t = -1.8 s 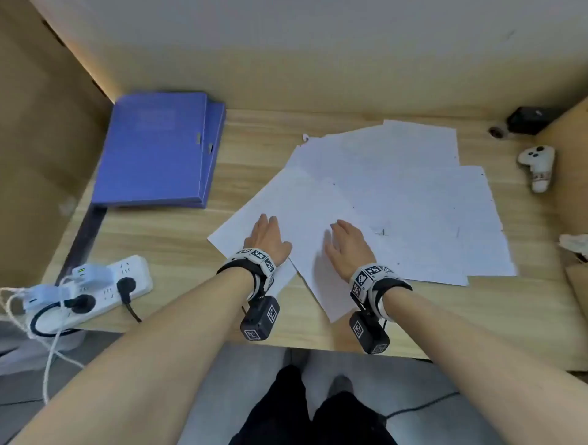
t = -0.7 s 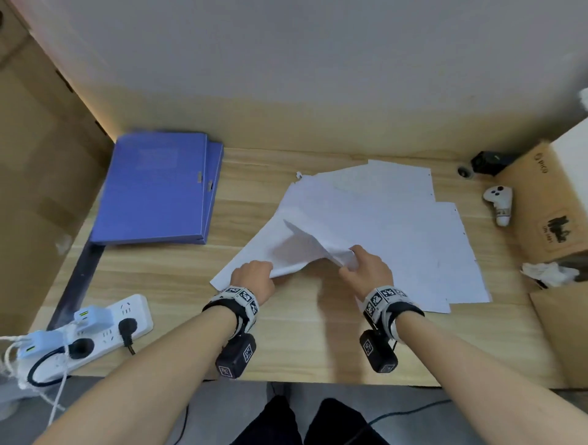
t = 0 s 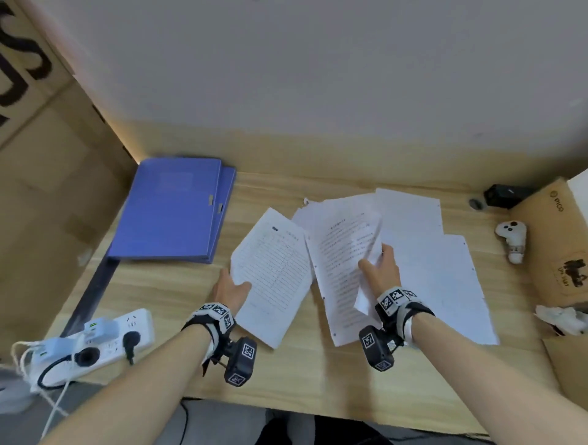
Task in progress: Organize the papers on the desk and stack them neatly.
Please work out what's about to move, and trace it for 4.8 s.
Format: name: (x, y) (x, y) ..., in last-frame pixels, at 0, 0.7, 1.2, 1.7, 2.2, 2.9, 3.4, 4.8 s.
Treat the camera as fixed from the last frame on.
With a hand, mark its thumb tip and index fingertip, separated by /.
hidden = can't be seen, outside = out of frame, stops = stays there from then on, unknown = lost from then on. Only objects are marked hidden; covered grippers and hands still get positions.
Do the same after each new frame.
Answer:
paper sheet with faint print: (273, 275) (245, 309) (245, 274) stops
paper sheet with text paragraphs: (345, 271) (295, 310) (313, 259) stops
paper sheet with torn corner: (312, 214) (312, 214) (312, 214) (312, 214) (332, 233) (331, 229) (326, 228) (342, 284)
paper sheet with gray map: (459, 286) (459, 286) (459, 286) (459, 286) (436, 272) (421, 283) (396, 292) (443, 213)
left hand: (246, 284)/(238, 274) (228, 348)/(226, 350) (243, 299)/(230, 289) (345, 255)/(341, 243) (385, 275)/(355, 242) (372, 270)/(356, 243) (372, 265)/(356, 245) (295, 278)/(301, 278)
right hand: (362, 262)/(373, 249) (331, 296)/(333, 303) (349, 286)/(349, 287) (429, 272)/(436, 267) (440, 275)/(446, 271) (443, 271)/(455, 276) (435, 288)/(442, 287) (433, 235)/(435, 239)

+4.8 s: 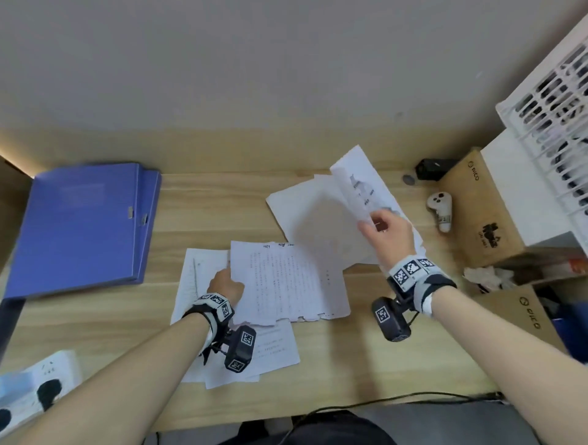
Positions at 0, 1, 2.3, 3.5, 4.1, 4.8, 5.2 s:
paper sheet with torn corner: (287, 281) (250, 302) (245, 282) (220, 244) stops
paper sheet with gray map: (372, 197) (298, 281) (317, 248) (273, 273) (293, 264) (308, 280) (308, 286)
left hand: (236, 285)/(242, 283) (236, 285)/(236, 260) (222, 316)/(222, 308) (206, 320)/(194, 321) (233, 323)/(237, 309) (282, 255)/(283, 255) (307, 263)/(303, 257)
right hand: (362, 223)/(364, 226) (319, 270)/(333, 260) (344, 252)/(351, 261) (302, 292)/(301, 297) (319, 277)/(325, 286) (368, 252)/(381, 251) (359, 246)/(369, 250)

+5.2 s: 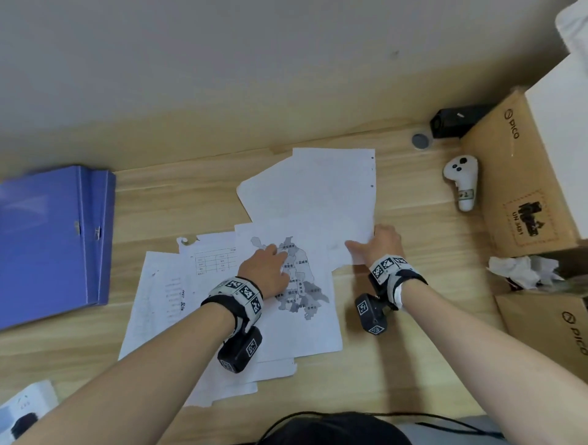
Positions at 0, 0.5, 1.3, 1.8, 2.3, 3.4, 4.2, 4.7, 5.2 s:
paper stack with bold-titled top sheet: (335, 197) (333, 176) (250, 226) (253, 323) (253, 325) (275, 315) (258, 263) (300, 271) (312, 302)
left hand: (284, 271)/(282, 259) (287, 273)/(285, 261) (146, 207)/(179, 221) (190, 278)/(210, 288) (194, 292)/(189, 305) (206, 296)/(209, 293) (198, 280)/(203, 286) (224, 275)/(223, 281) (237, 320)/(242, 305)
right hand: (348, 242)/(363, 243) (371, 226)/(372, 228) (321, 268)/(321, 271) (304, 333)/(302, 321) (267, 290)/(266, 271) (282, 261)/(282, 265) (289, 226)/(292, 219) (339, 251)/(344, 255) (351, 300)/(349, 297)

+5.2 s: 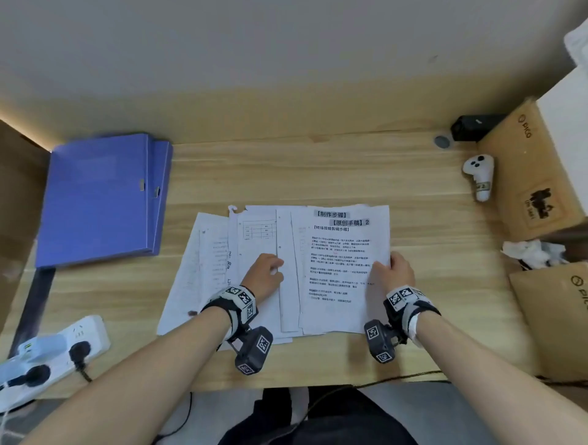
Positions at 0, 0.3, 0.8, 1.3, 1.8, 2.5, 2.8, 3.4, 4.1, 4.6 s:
paper stack with bold-titled top sheet: (345, 268) (335, 268) (295, 271) (275, 279) (260, 285) (289, 248) (313, 249) (315, 251) (304, 255) (294, 198)
paper sheet with text paragraphs: (215, 257) (215, 257) (215, 257) (213, 274) hidden hidden hidden hidden hidden hidden
left hand: (279, 274)/(282, 264) (245, 276)/(245, 256) (247, 282)/(248, 261) (205, 289)/(199, 280) (227, 293)/(227, 281) (229, 256)/(241, 256) (239, 263)/(244, 265) (251, 257)/(254, 268) (267, 253)/(271, 258) (259, 217)/(258, 207)
right hand: (381, 266)/(379, 264) (353, 265)/(367, 263) (314, 273)/(327, 266) (296, 281)/(314, 271) (278, 290)/(297, 281) (316, 251)/(329, 243) (338, 253)/(348, 249) (346, 254)/(352, 249) (331, 255)/(335, 247) (320, 204)/(328, 199)

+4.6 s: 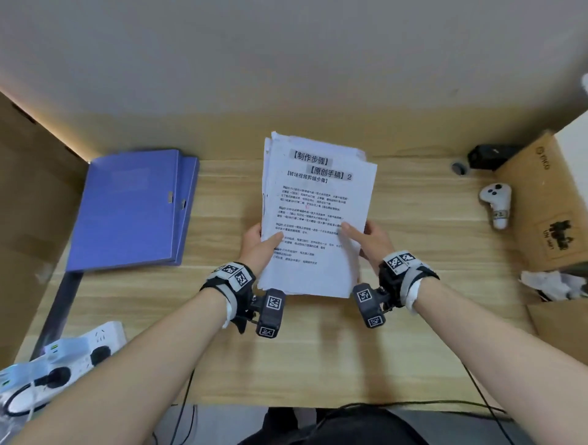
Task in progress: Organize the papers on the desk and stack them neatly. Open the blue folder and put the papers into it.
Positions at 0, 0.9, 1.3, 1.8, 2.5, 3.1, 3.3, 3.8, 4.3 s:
paper stack with bold-titled top sheet: (315, 217) (328, 210) (324, 224) (327, 236) (333, 272) (352, 263) (362, 260) (368, 259) (369, 253)
left hand: (281, 234)/(281, 225) (298, 210)/(295, 186) (300, 209)/(301, 197) (304, 231)/(306, 218) (301, 251)/(282, 240) (335, 257)/(335, 250) (345, 252)/(340, 247) (308, 225)/(296, 216) (168, 197)/(164, 189)
right hand: (341, 225)/(347, 221) (346, 209)/(361, 183) (348, 215)/(355, 198) (351, 235)/(355, 218) (360, 250)/(372, 242) (388, 252)/(386, 238) (400, 249)/(398, 236) (391, 212)/(400, 202) (254, 199)/(253, 193)

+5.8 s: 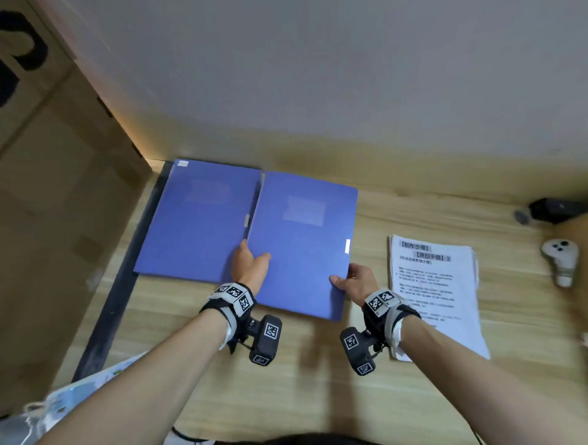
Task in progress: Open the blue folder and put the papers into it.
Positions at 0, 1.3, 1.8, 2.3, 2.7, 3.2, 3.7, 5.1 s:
blue box folder: (301, 243) (310, 267) (321, 271) (292, 270) (271, 264) (272, 263) (251, 258) (251, 258)
paper stack with bold-titled top sheet: (436, 294) (436, 294) (436, 294) (436, 294) (436, 294) (436, 294) (431, 300) (342, 264)
left hand: (268, 255)/(251, 242) (373, 302)/(343, 302) (376, 286)/(365, 289) (278, 253)/(301, 201) (241, 296)/(241, 264) (286, 278)/(278, 266) (416, 304)/(408, 276) (321, 272)/(323, 269)
right hand: (334, 279)/(337, 272) (410, 310)/(406, 306) (403, 301)/(397, 300) (359, 293)/(349, 284) (359, 297)/(351, 284) (371, 297)/(367, 282) (472, 314)/(482, 296) (374, 267)/(373, 253)

